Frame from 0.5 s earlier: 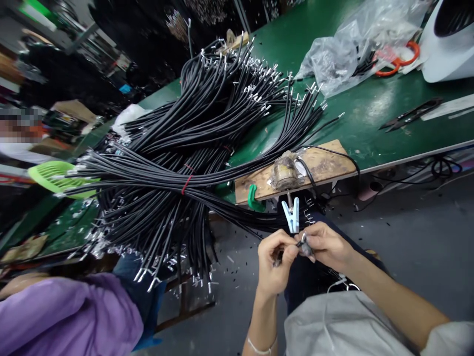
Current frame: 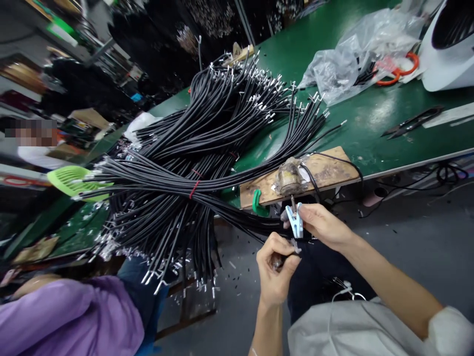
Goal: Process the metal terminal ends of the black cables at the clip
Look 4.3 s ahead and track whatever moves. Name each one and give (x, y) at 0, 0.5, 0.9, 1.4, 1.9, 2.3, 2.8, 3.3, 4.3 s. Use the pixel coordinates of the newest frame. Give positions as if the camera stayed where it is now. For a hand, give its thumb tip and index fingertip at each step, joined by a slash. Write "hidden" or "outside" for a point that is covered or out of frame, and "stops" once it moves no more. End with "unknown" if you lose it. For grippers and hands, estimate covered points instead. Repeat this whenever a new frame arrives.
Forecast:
black cable with metal ends: (281, 256) (284, 250) (289, 253) (289, 257) (286, 257) (289, 257) (288, 260) (292, 258) (290, 264)
left hand: (297, 255)/(292, 257) (295, 251)/(298, 252) (310, 250)/(306, 242) (305, 248)/(303, 250) (298, 243)/(301, 265) (308, 250)/(304, 262) (303, 252)/(299, 259) (303, 250)/(305, 251) (306, 269)/(305, 271)
right hand: (297, 206)/(290, 223) (312, 204)/(297, 221) (305, 249)/(309, 245) (310, 238)/(307, 246) (305, 243)/(302, 241) (311, 243)/(310, 247) (311, 243)/(317, 230) (313, 242)/(312, 236) (309, 260)/(312, 271)

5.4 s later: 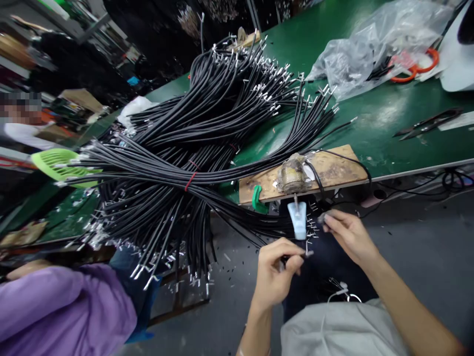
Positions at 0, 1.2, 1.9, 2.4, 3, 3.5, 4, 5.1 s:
black cable with metal ends: (287, 258) (292, 266) (287, 260) (281, 256) (283, 259) (285, 248) (283, 261) (285, 246)
left hand: (303, 253)/(307, 255) (311, 258)/(313, 272) (306, 254)/(306, 267) (292, 246)/(294, 269) (299, 260)/(292, 267) (304, 249)/(294, 260) (294, 259)/(299, 276) (301, 246)/(298, 251)
right hand: (324, 218)/(320, 225) (305, 237)/(306, 230) (307, 244)/(309, 247) (302, 250)/(302, 255) (297, 211)/(305, 223) (292, 207)/(299, 219) (302, 266)/(299, 257) (302, 206)/(285, 220)

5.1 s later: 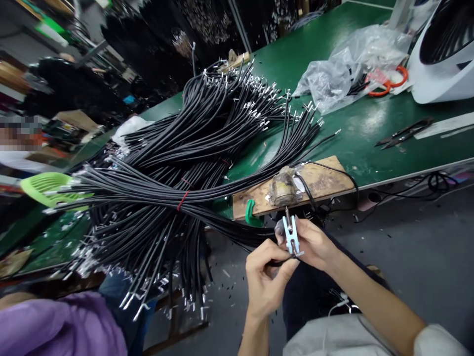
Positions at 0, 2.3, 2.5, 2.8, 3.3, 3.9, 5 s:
black cable bundle with red band: (182, 200) (186, 178) (26, 70) hidden (247, 144) (259, 150) (259, 150)
right hand: (293, 219)/(278, 234) (149, 196)/(150, 180) unknown

